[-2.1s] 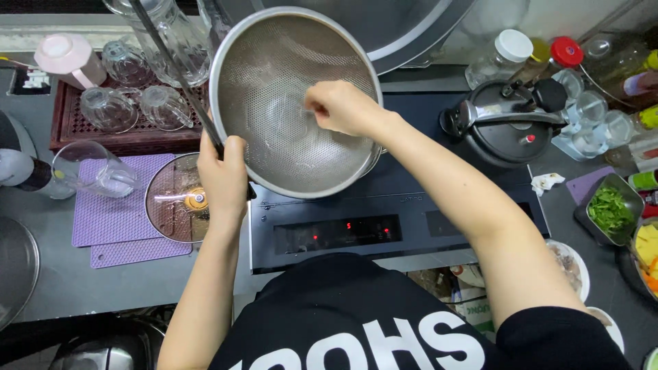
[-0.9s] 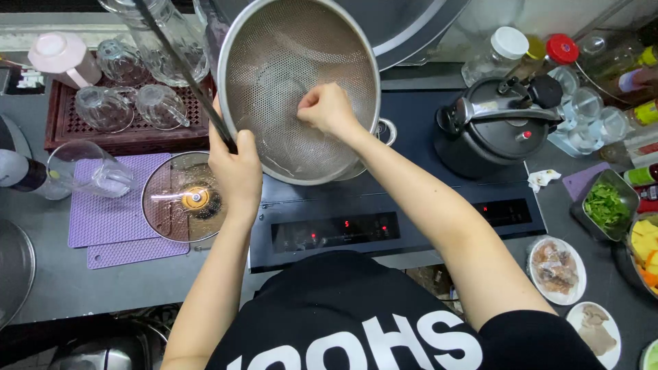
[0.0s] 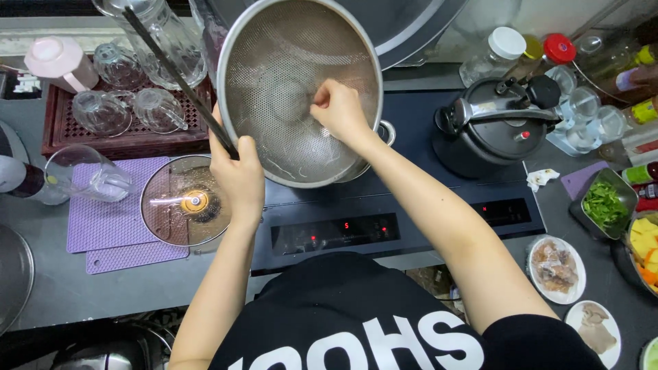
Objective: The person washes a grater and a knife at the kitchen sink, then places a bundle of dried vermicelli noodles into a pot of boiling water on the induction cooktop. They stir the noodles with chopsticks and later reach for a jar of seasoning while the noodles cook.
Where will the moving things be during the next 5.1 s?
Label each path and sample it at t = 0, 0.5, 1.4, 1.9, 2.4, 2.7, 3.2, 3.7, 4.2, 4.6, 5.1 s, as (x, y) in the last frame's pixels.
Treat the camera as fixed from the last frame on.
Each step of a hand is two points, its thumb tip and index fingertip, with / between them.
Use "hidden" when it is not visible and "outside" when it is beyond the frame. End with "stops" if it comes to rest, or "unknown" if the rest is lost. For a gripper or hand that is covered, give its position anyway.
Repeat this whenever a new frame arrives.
round steel mesh colander: (299, 91) (302, 92) (217, 88) (264, 83) (270, 88) (278, 88) (272, 86) (209, 83) (271, 88) (277, 92) (285, 93)
pair of long dark chopsticks: (182, 84) (183, 89) (81, 115) (130, 102) (144, 95) (138, 93) (131, 90) (63, 123) (120, 112) (128, 110) (128, 105)
left hand: (242, 140)/(220, 102) (247, 142)/(224, 108) (179, 150)/(141, 119) (214, 139)/(185, 107) (219, 138)/(192, 105) (218, 137)/(193, 106) (208, 131)/(185, 99) (160, 148)/(124, 118) (211, 145)/(183, 114) (216, 146)/(189, 116) (218, 145)/(193, 115)
right hand: (315, 106)/(320, 97) (296, 132)/(298, 119) (302, 118)/(296, 106) (260, 180)/(252, 158) (322, 137)/(315, 129) (279, 178)/(256, 162) (335, 171)/(323, 164) (335, 161)/(328, 154) (280, 138)/(285, 107) (288, 134)/(292, 131) (287, 127)/(288, 107)

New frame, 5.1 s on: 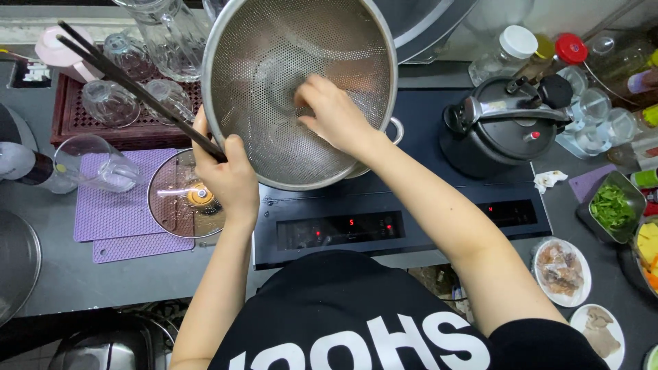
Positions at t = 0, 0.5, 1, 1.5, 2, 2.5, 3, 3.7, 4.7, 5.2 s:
round steel mesh colander: (298, 87) (288, 87) (296, 87) (295, 87) (286, 94) (267, 93) (279, 95) (278, 94) (226, 84) (275, 81)
pair of long dark chopsticks: (142, 95) (124, 99) (127, 102) (126, 101) (186, 89) (173, 96) (141, 94) (136, 99) (74, 119) (115, 100)
left hand: (230, 138)/(206, 106) (220, 141)/(193, 109) (224, 141)/(199, 108) (222, 141)/(198, 108) (235, 126)/(215, 94) (218, 120)/(193, 89) (219, 136)/(196, 101) (218, 141)/(193, 110) (171, 145)/(141, 123) (210, 138)/(184, 110)
right hand: (298, 122)/(300, 102) (324, 109)/(314, 80) (317, 111)/(304, 72) (308, 111)/(318, 101) (253, 205)/(227, 190) (280, 176)/(239, 176) (325, 119)/(325, 103) (315, 136)/(318, 134) (345, 142)/(343, 139) (297, 102)/(296, 56)

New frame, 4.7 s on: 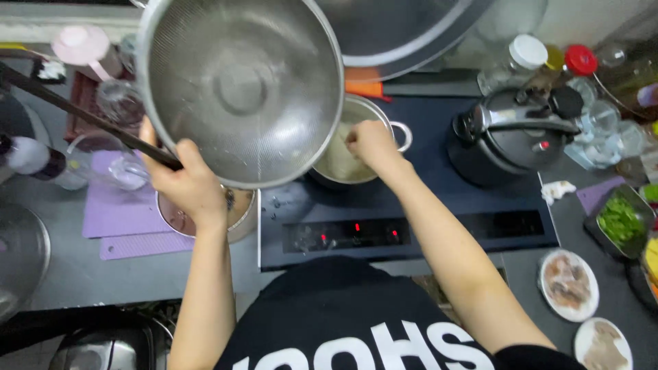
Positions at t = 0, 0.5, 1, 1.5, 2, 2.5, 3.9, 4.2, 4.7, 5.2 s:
round steel mesh colander: (241, 86) (291, 85) (300, 100) (292, 96) (400, 91) (585, 300) outside hidden hidden hidden
pair of long dark chopsticks: (87, 116) (128, 98) (142, 94) (131, 89) (194, 114) (453, 199) (410, 232) (358, 170) (373, 161) (377, 155)
left hand: (181, 144)/(152, 121) (219, 138)/(194, 109) (227, 137)/(203, 109) (219, 132)/(193, 102) (255, 130)/(237, 107) (462, 226)/(463, 222) (415, 228)/(430, 220) (314, 192)/(327, 191) (257, 200)/(266, 193) (289, 103)/(286, 104)
right hand: (353, 143)/(350, 139) (307, 103)/(307, 57) (322, 186)/(315, 173) (359, 133)/(357, 123) (416, 166)/(421, 126) (530, 367)/(531, 367) (412, 260)/(414, 251) (356, 180)/(358, 170) (385, 152)/(381, 155) (385, 149)/(383, 154)

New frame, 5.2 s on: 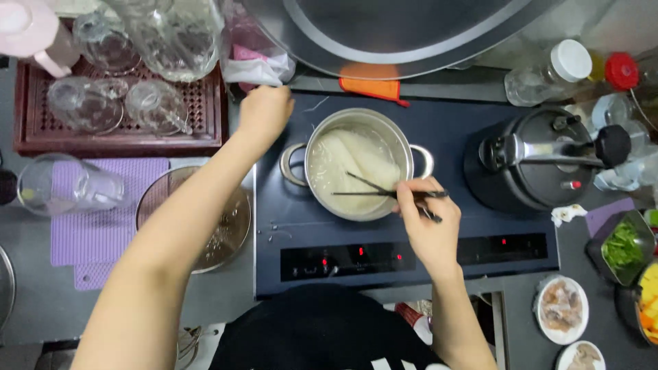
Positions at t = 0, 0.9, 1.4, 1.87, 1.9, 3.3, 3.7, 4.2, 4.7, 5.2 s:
pair of long dark chopsticks: (391, 193) (396, 195) (395, 196) (401, 196) (404, 196) (430, 216) (369, 224) (401, 215) (415, 210) (402, 203)
left hand: (287, 99)/(283, 98) (290, 110)/(283, 107) (316, 112)/(313, 109) (317, 118)/(314, 110) (318, 114)/(315, 110) (334, 175)/(335, 163) (284, 164)/(271, 150) (275, 165)/(264, 157) stops
right hand: (402, 188)/(398, 191) (403, 191)/(401, 189) (403, 192)/(400, 191) (413, 193)/(411, 192) (416, 193)/(414, 192) (444, 217)/(438, 213) (368, 228)/(371, 230) (399, 219)/(399, 216) (428, 201)/(421, 195) (421, 200)/(415, 193)

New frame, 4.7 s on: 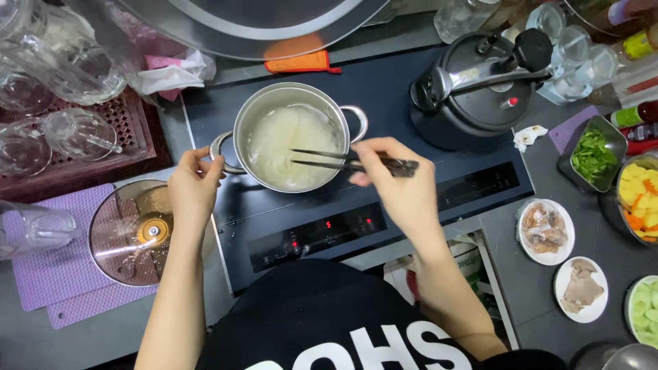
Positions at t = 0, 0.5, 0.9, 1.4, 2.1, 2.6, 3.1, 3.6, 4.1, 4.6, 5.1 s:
pair of long dark chopsticks: (353, 162) (346, 161) (362, 135) (325, 128) (288, 174) (336, 109) (356, 140) (348, 147) (344, 155) (331, 164) (342, 157)
right hand: (360, 150)/(355, 147) (361, 153)/(356, 149) (370, 113)/(366, 128) (343, 110)/(334, 116) (283, 201)/(281, 197) (334, 99)/(340, 101) (358, 125)/(363, 133) (362, 129)/(356, 139) (351, 152)/(347, 149) (336, 155)/(331, 157) (353, 146)/(344, 146)

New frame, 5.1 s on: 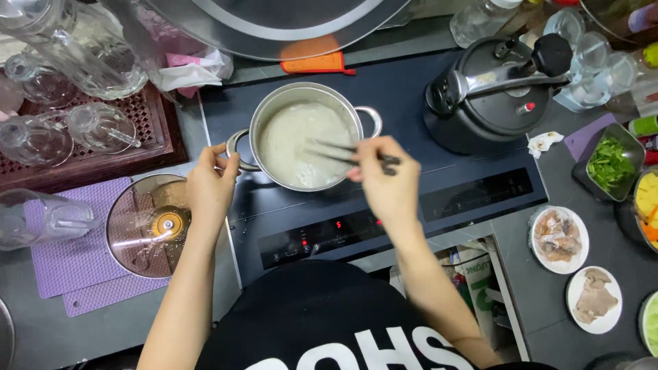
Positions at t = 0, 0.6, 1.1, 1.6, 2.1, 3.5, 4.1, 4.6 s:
pair of long dark chopsticks: (353, 155) (372, 153) (311, 161) (359, 149) (330, 166) (332, 154) (365, 155) (349, 166)
right hand: (363, 144)/(355, 144) (379, 143)/(374, 143) (314, 154)/(311, 153) (364, 134)/(357, 138) (336, 157)/(332, 156) (328, 160)/(322, 149) (364, 148)/(359, 148) (357, 152)/(351, 155)

